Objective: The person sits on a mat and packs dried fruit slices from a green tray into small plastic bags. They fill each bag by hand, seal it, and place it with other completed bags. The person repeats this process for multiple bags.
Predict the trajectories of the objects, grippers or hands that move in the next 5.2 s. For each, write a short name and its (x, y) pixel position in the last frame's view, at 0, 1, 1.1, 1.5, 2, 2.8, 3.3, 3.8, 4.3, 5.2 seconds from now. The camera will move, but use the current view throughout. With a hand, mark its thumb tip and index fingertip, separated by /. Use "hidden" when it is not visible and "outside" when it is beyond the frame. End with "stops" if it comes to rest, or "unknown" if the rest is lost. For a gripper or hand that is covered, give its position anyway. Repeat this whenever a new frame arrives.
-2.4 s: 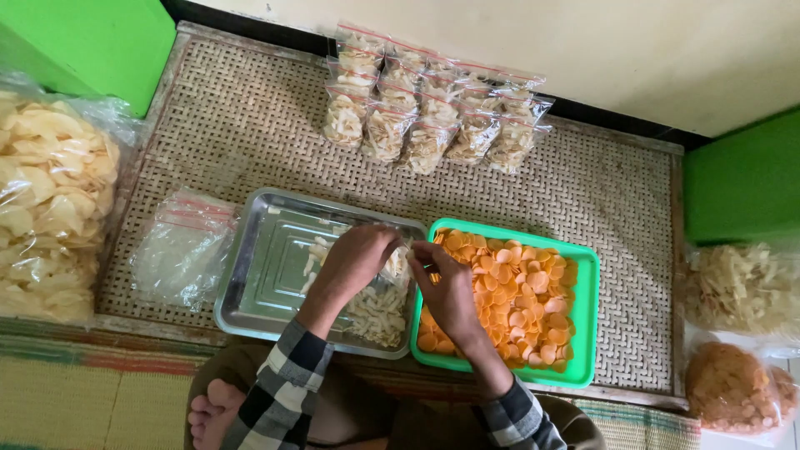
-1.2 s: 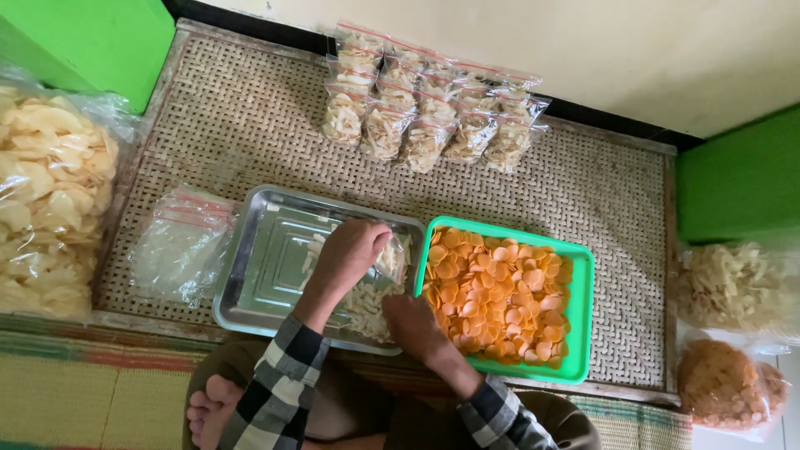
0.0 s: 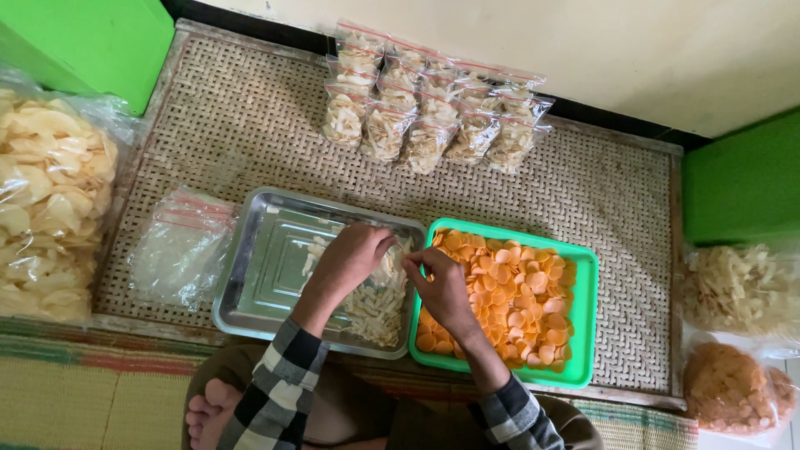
small clear zip bag of pale slices: (389, 265) (385, 262) (384, 262) (370, 246) (372, 258) (391, 267) (393, 270) (392, 275) (389, 275) (392, 264)
left hand: (392, 241)/(391, 248) (384, 241)/(388, 244) (380, 239)/(389, 243) (360, 220)/(368, 211) (371, 232)/(377, 232) (389, 244)/(394, 246) (392, 247)/(396, 250) (393, 252)/(398, 255) (398, 247)/(396, 254) (398, 243)/(405, 244)
right hand: (403, 262)/(404, 260) (354, 311)/(342, 296) (348, 315)/(336, 299) (288, 293)/(306, 257) (352, 311)/(349, 309) (378, 311)/(376, 307) (386, 314)/(381, 318) (399, 332)/(398, 326) (397, 286)/(401, 281) (373, 312)/(368, 298)

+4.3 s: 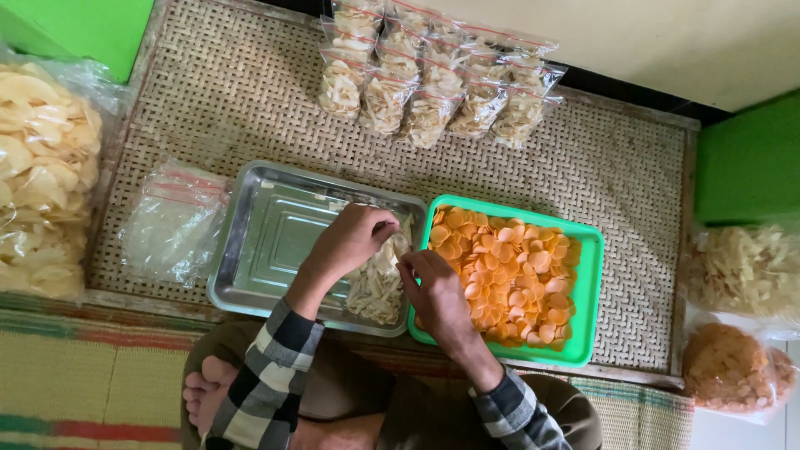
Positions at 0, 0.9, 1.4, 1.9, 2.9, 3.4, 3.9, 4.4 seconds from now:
small clear zip bag of pale slices: (389, 255) (392, 244) (390, 242) (392, 256) (377, 242) (370, 242) (366, 245) (389, 256)
left hand: (398, 226)/(396, 233) (398, 222)/(405, 223) (389, 216)/(397, 216) (399, 234)/(401, 237) (372, 222)/(375, 222) (368, 217)/(374, 220) (366, 223)/(368, 229) (392, 235)/(394, 242)
right hand: (397, 266)/(401, 261) (373, 291)/(367, 277) (382, 290)/(377, 284) (415, 263)/(413, 251) (349, 298)/(335, 287) (359, 290)/(350, 286) (384, 256)/(382, 248) (427, 241)/(434, 229)

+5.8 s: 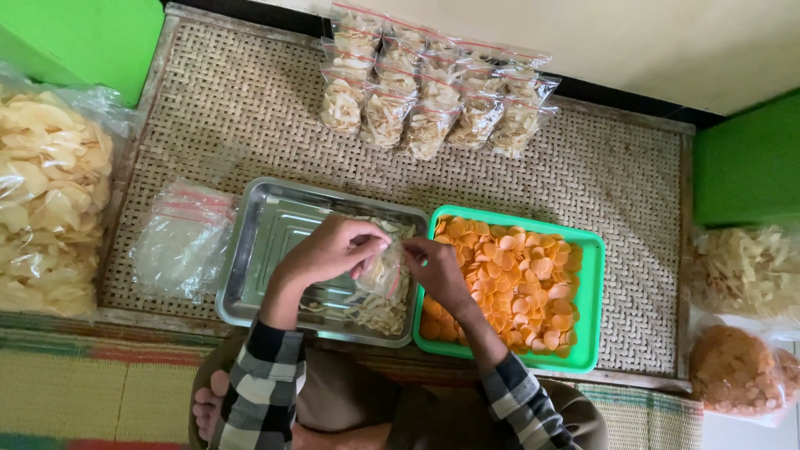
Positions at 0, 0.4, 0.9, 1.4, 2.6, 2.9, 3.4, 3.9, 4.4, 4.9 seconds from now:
small clear zip bag of pale slices: (381, 270) (404, 280) (396, 272) (367, 257) (386, 275) (383, 270) (378, 266) (367, 266) stops
left hand: (382, 248)/(390, 249) (407, 258)/(407, 259) (392, 254)/(393, 261) (358, 235)/(370, 230) (381, 252)/(381, 265) (387, 247)/(383, 255) (374, 247)/(377, 250) (370, 245)/(370, 250) (363, 242)/(366, 256) (367, 240)/(366, 247)
right hand: (400, 255)/(398, 245) (417, 277)/(425, 266) (422, 260)/(424, 253) (367, 294)/(354, 280) (407, 259)/(406, 251) (400, 270)/(402, 259) (410, 255)/(404, 248) (383, 277)/(381, 269) (387, 280)/(386, 273) (389, 279)/(387, 275)

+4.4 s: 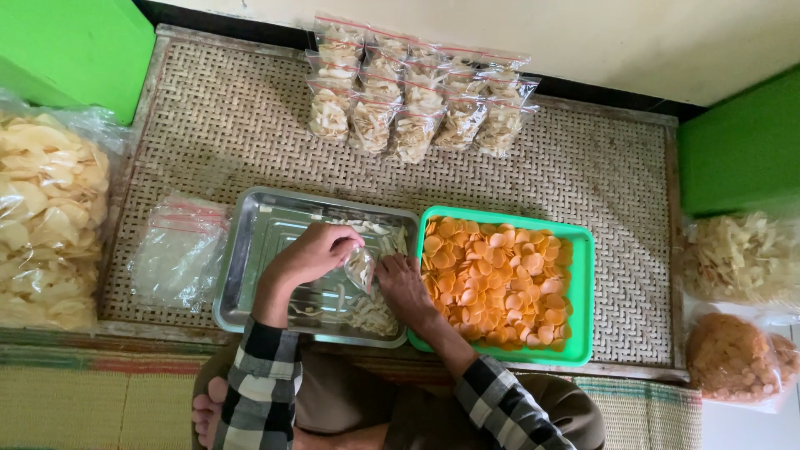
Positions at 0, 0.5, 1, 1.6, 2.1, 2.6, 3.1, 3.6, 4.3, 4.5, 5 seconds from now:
left hand: (352, 243)/(356, 256) (356, 241)/(356, 249) (358, 254)/(355, 256) (365, 241)/(362, 253) (361, 239)/(362, 248) (360, 240)/(360, 247) (366, 243)/(370, 245) (364, 244)/(364, 249) (356, 252)/(361, 248) (359, 242)/(366, 244) (369, 246)/(368, 255)
right hand: (381, 282)/(379, 274) (383, 281)/(381, 276) (384, 275)/(383, 274) (373, 265)/(377, 253) (400, 258)/(394, 247) (391, 273)/(382, 272) (396, 254)/(398, 246) (370, 268)/(368, 258) (379, 282)/(378, 267) (385, 280)/(382, 277) (387, 269)/(393, 260)

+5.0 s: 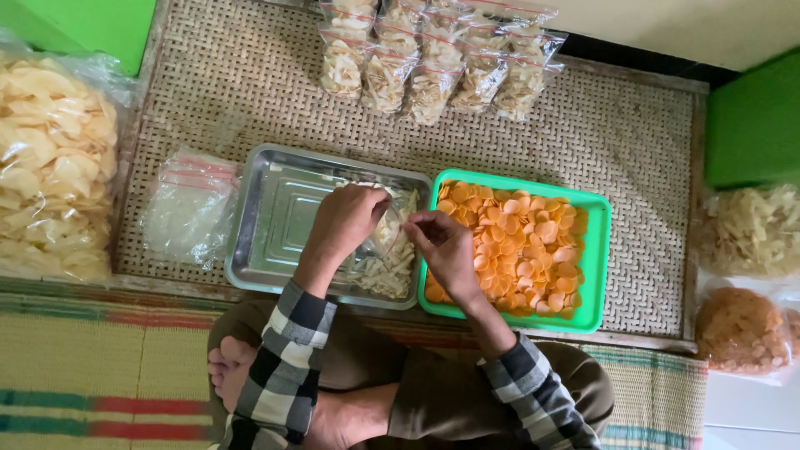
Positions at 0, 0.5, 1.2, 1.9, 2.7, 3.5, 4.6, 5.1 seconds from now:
small clear zip bag of pale slices: (385, 228) (381, 226) (386, 231) (388, 227) (379, 218) (376, 209) (394, 217) (387, 220)
left hand: (384, 204)/(382, 213) (387, 204)/(391, 206) (378, 227)/(397, 206) (385, 223)/(389, 225) (367, 212)/(376, 217) (367, 204)/(373, 207) (391, 211)/(388, 226) (382, 205)/(378, 221)
right hand: (402, 227)/(408, 218) (390, 230)/(389, 223) (390, 260)/(394, 250) (413, 236)/(412, 231) (425, 223)/(416, 217) (394, 246)/(384, 242) (411, 214)/(412, 213) (396, 218)/(404, 214)

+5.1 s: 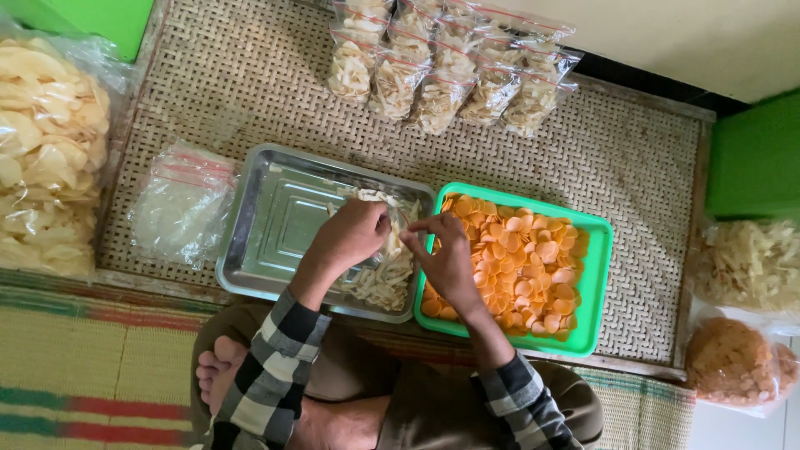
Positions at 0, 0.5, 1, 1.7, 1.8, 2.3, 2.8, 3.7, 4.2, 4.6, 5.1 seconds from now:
small clear zip bag of pale slices: (391, 235) (367, 207) (364, 204) (369, 225) (374, 226) (376, 226) (386, 231) (372, 221) (393, 230) (393, 234) (387, 229)
left hand: (388, 220)/(382, 235) (358, 191)/(357, 204) (355, 186)/(353, 203) (362, 208)/(358, 224) (365, 212)/(361, 228) (368, 217)/(368, 227) (377, 227)/(376, 236) (365, 204)/(361, 213) (387, 216)/(383, 227) (388, 215)/(385, 226) (379, 211)/(374, 223)
right hand: (401, 235)/(410, 230) (353, 281)/(349, 260) (356, 275)/(347, 253) (392, 249)/(383, 245) (393, 247)/(386, 243) (407, 245)/(403, 242) (406, 226)/(395, 227) (396, 244)/(397, 247) (409, 230)/(413, 224) (400, 223)/(407, 226) (405, 219)/(395, 230)

